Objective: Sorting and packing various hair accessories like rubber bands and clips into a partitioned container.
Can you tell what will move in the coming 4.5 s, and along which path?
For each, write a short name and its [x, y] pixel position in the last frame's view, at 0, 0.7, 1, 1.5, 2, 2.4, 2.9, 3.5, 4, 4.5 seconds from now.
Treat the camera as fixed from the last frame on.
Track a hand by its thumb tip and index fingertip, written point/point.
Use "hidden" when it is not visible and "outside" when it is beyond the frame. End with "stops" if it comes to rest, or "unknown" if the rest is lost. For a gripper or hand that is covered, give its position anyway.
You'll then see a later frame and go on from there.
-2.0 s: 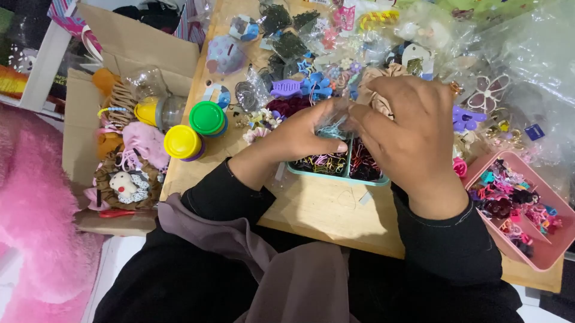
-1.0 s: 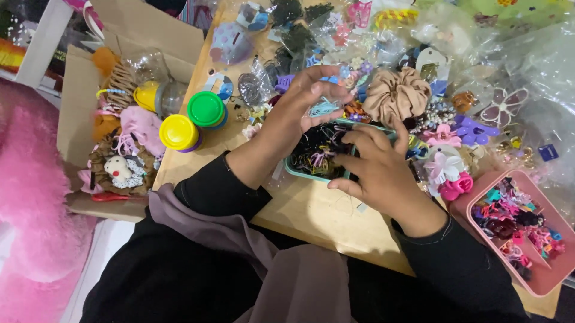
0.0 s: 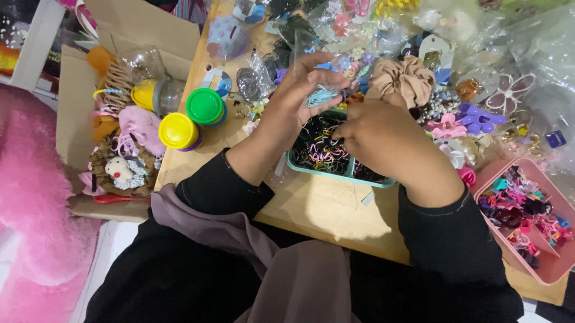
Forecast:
small clear plastic bag of light blue rubber bands: [322, 87] [317, 86] [319, 87] [321, 88] [333, 102] [345, 113] [343, 117] [323, 95] stops
left hand: [317, 73]/[330, 61] [316, 72]/[327, 60] [316, 74]/[330, 61] [319, 70]/[329, 63] [336, 96]/[347, 68] [347, 140]/[361, 101] [342, 120]/[362, 96] [304, 71]/[340, 63] [308, 69]/[340, 62] [308, 69]/[337, 62]
right hand: [348, 139]/[336, 143] [342, 150]/[335, 146] [352, 142]/[337, 135] [332, 142]/[327, 142] [361, 131]/[362, 124] [369, 118]/[376, 109] [391, 94]/[392, 86] [345, 141]/[333, 142] [332, 136]/[328, 132] [331, 149]/[329, 143]

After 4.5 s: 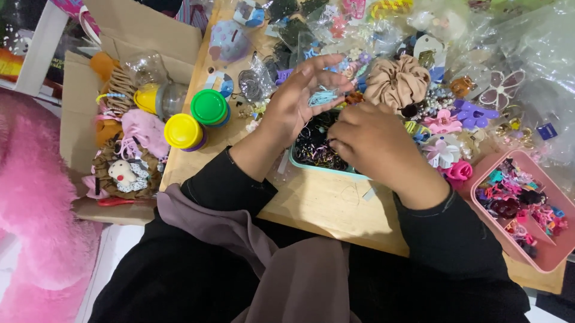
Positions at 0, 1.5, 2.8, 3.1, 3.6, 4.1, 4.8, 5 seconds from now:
small clear plastic bag of light blue rubber bands: [323, 89] [320, 87] [321, 86] [323, 88] [345, 113] [346, 122] [320, 82] [320, 82]
light blue rubber band: hidden [343, 136] [344, 132] [352, 123] [368, 113] hidden hidden hidden
left hand: [312, 67]/[338, 60] [309, 64]/[335, 57] [311, 64]/[335, 58] [313, 70]/[338, 57] [356, 140]/[368, 89] [353, 145]/[372, 114] [317, 72]/[326, 53] [318, 73]/[326, 54]
right hand: [333, 145]/[332, 139] [346, 134]/[346, 141] [348, 131]/[350, 135] [356, 119]/[356, 121] [379, 114]/[386, 115] [361, 132]/[378, 90] [331, 129]/[326, 130] [340, 126]/[338, 120]

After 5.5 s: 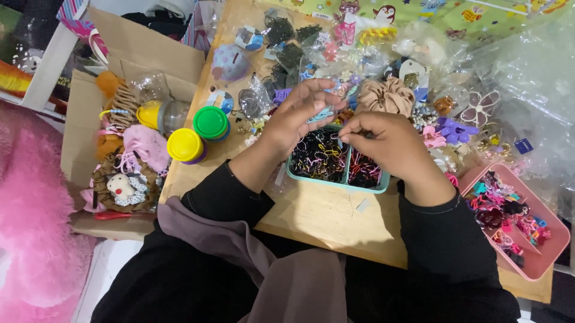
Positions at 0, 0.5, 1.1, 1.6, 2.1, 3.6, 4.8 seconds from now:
small clear plastic bag of light blue rubber bands: [319, 106] [319, 105] [318, 104] [337, 128] [339, 145] [328, 105] [308, 98]
left hand: [322, 103]/[332, 85] [322, 100]/[331, 83] [320, 101]/[330, 81] [337, 146]/[355, 108] [322, 150]/[358, 130] [325, 96]/[335, 83] [300, 85]/[312, 73]
right hand: [344, 136]/[343, 131] [341, 169]/[340, 166] [336, 148]/[331, 150] [373, 117]/[364, 110] [385, 128]/[368, 131] [395, 138]/[385, 139] [326, 158]/[320, 167]

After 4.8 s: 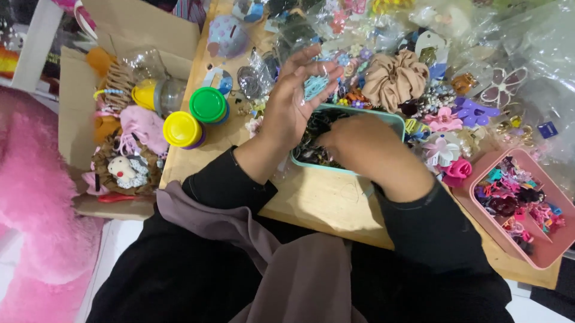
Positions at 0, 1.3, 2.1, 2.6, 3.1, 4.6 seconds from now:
right hand: [333, 146]/[326, 155] [318, 137]/[325, 126] [352, 120]/[343, 123] [352, 118]/[357, 126] [343, 122]/[346, 131] [345, 117]/[337, 116]

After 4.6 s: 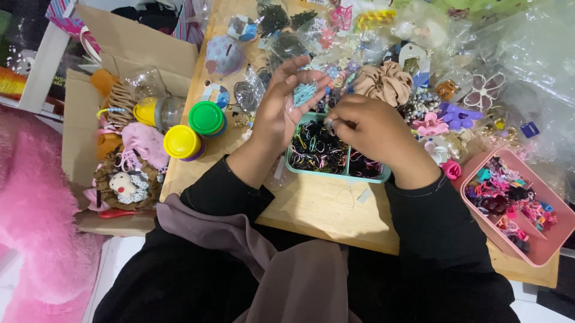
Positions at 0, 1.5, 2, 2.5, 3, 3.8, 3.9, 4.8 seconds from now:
small clear plastic bag of light blue rubber bands: [305, 88] [332, 136] [320, 104] [295, 89] [296, 86] [332, 109] [334, 112] [311, 102]
light blue rubber band: hidden hidden hidden hidden [316, 128] [354, 107] [353, 106] hidden
left hand: [296, 76]/[306, 62] [337, 127]/[359, 117] [318, 92]/[336, 74] [281, 77]/[299, 55] [287, 69]/[304, 53] [338, 121]/[345, 92] [339, 123]/[343, 92] [314, 88]/[328, 81]
right hand: [334, 124]/[327, 123] [353, 139]/[346, 124] [374, 102]/[383, 82] [320, 136]/[312, 140] [317, 130]/[314, 125] [357, 104]/[362, 96] [356, 104]/[363, 98] [351, 150]/[329, 156]

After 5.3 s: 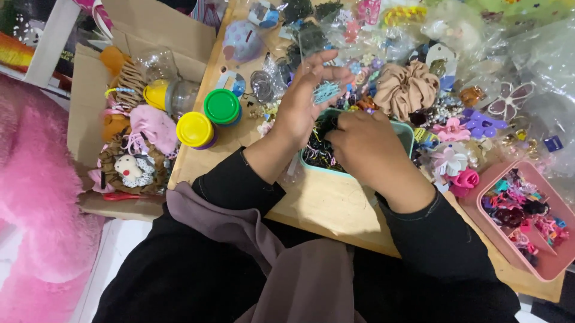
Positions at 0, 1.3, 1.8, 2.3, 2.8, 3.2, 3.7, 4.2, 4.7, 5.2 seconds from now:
small clear plastic bag of light blue rubber bands: [325, 85] [328, 86] [329, 86] [329, 85] [338, 93] [363, 126] [358, 105] [343, 92] [343, 87] [339, 85]
light blue rubber band: hidden [337, 139] [344, 135] [342, 138] [359, 123] [399, 108] hidden hidden hidden hidden
left hand: [320, 66]/[335, 56] [324, 66]/[338, 57] [324, 68]/[339, 59] [325, 67]/[339, 59] [344, 89]/[351, 60] [368, 147]/[392, 117] [363, 117]/[377, 82] [347, 87]/[354, 62] [348, 83]/[354, 60] [340, 81]/[346, 58]
right hand: [338, 146]/[335, 149] [352, 139]/[351, 141] [354, 137]/[353, 136] [350, 140]/[354, 139] [368, 124]/[367, 118] [407, 111]/[414, 107] [416, 99]/[429, 85] [352, 159]/[331, 152] [356, 146]/[358, 154] [337, 137]/[334, 155]

